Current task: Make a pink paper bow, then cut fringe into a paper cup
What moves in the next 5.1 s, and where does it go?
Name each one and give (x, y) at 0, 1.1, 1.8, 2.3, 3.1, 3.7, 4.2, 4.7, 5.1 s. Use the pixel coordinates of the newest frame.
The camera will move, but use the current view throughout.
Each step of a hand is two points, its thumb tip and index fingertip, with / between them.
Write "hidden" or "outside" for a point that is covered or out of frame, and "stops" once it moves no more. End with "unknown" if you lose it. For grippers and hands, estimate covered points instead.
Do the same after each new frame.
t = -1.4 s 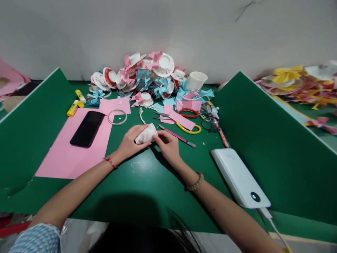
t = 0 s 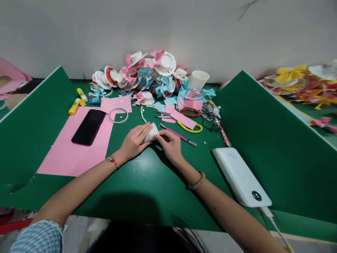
white printed paper cup: (151, 133) (153, 141) (150, 144) (142, 134) (143, 137) (143, 138) (143, 138) (143, 136) (144, 140)
left hand: (152, 142)/(154, 126) (156, 151)/(159, 135) (149, 135)/(153, 136) (140, 120)/(140, 127) (144, 130)/(142, 131) (144, 130)/(142, 131) (144, 131)/(142, 133) (148, 138)/(146, 130) (148, 136)/(146, 135)
right hand: (154, 134)/(154, 138) (150, 147)/(145, 147) (153, 140)/(149, 143) (152, 138)/(152, 144) (151, 138)/(154, 142) (151, 140)/(157, 145) (150, 139)/(154, 138) stops

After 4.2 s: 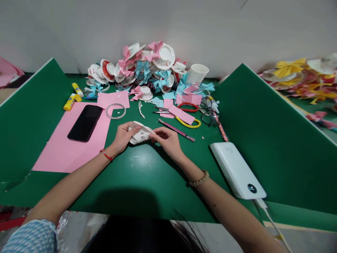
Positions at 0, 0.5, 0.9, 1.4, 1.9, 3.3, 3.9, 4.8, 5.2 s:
left hand: (142, 127)/(140, 129) (146, 134)/(143, 126) (145, 131)/(144, 131) (147, 127)/(145, 131) (146, 127)/(147, 132) (154, 142)/(149, 139) (154, 141)/(150, 138) (145, 134)/(141, 131) (144, 133)/(141, 132)
right hand: (148, 135)/(152, 134) (149, 133)/(153, 136) (149, 135)/(151, 135) (149, 135)/(152, 137) (149, 136)/(152, 140) (149, 137)/(149, 139) (149, 136)/(152, 141) (150, 135)/(151, 137) (150, 136)/(152, 141)

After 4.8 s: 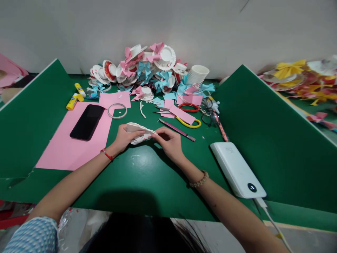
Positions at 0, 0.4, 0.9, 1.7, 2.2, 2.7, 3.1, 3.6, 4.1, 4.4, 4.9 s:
white printed paper cup: (140, 134) (140, 134) (140, 138) (138, 140) (137, 138) (143, 138) (140, 144) (146, 141) stops
small pink paper strip: (182, 115) (182, 115) (182, 115) (182, 115) (182, 115) (182, 115) (182, 115) (182, 115) (180, 115) (177, 111) (174, 98)
left hand: (146, 133)/(142, 130) (145, 132)/(142, 131) (144, 129)/(144, 129) (138, 128)/(143, 131) (139, 125)/(141, 130) (125, 110)/(126, 117) (147, 135)/(147, 139) (153, 143)/(151, 140) (149, 138)/(147, 138) stops
right hand: (151, 134)/(152, 136) (151, 135)/(153, 140) (151, 135)/(154, 141) (149, 138)/(153, 143) (150, 138)/(153, 143) (152, 137)/(156, 142) (151, 140)/(153, 146) (155, 137)/(155, 143) (180, 121)/(183, 114) (182, 113)/(179, 113) (188, 116)/(188, 113)

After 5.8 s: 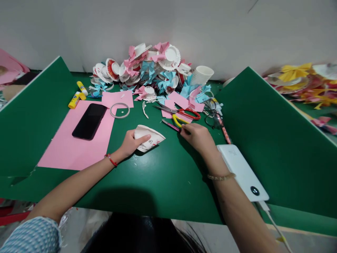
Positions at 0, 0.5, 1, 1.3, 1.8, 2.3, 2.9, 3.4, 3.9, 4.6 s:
white printed paper cup: (148, 138) (149, 138) (148, 138) (147, 137) (147, 136) (142, 133) (139, 129) (140, 132) (140, 133) (145, 125)
scissors with red and yellow handles: (179, 115) (179, 116) (178, 117) (177, 117) (206, 91) (181, 134) (179, 137) (175, 139) (173, 141) (175, 137)
left hand: (152, 136)/(149, 137) (152, 137)/(148, 138) (152, 136)/(148, 137) (152, 135)/(148, 136) (151, 134)/(147, 134) (144, 129)/(142, 130) (139, 125)/(141, 123) (142, 129)/(142, 128) (142, 131)/(141, 129) (130, 121)/(131, 117)
right hand: (183, 129)/(182, 134) (185, 127)/(182, 130) (204, 118)/(201, 122) (183, 124)/(180, 114) (190, 103)/(192, 96) (170, 134)/(173, 138) (166, 142)/(173, 133) (164, 147)/(170, 138) (163, 149)/(169, 140) (166, 144)/(171, 136)

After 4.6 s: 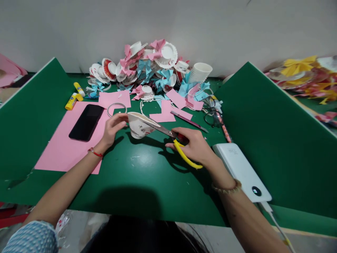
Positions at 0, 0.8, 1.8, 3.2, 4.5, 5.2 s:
white printed paper cup: (142, 125) (142, 125) (136, 134) (135, 138) stops
scissors with red and yellow handles: (173, 137) (173, 137) (169, 140) (167, 144) stops
left hand: (126, 121)/(128, 117) (100, 121)/(88, 108) (141, 132)/(136, 129) (140, 137)/(132, 134) (140, 137)/(133, 134) (140, 134)/(135, 132)
right hand: (163, 144)/(169, 136) (163, 143)/(169, 135) (159, 149)/(165, 142) (158, 155)/(164, 147) (159, 153)/(168, 150) (160, 152)/(169, 150)

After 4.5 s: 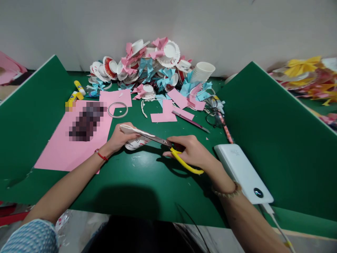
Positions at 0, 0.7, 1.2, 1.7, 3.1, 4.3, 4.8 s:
white printed paper cup: (136, 138) (137, 137) (141, 141) (141, 142) (142, 143) (144, 140) (146, 144)
left hand: (141, 137)/(134, 133) (141, 134)/(136, 132) (145, 140)/(142, 136) (144, 140)/(144, 136) (146, 141)/(142, 138) (143, 134)/(142, 132) (146, 140)/(147, 135)
right hand: (161, 154)/(169, 150) (162, 152)/(170, 150) (159, 152)/(164, 144) stops

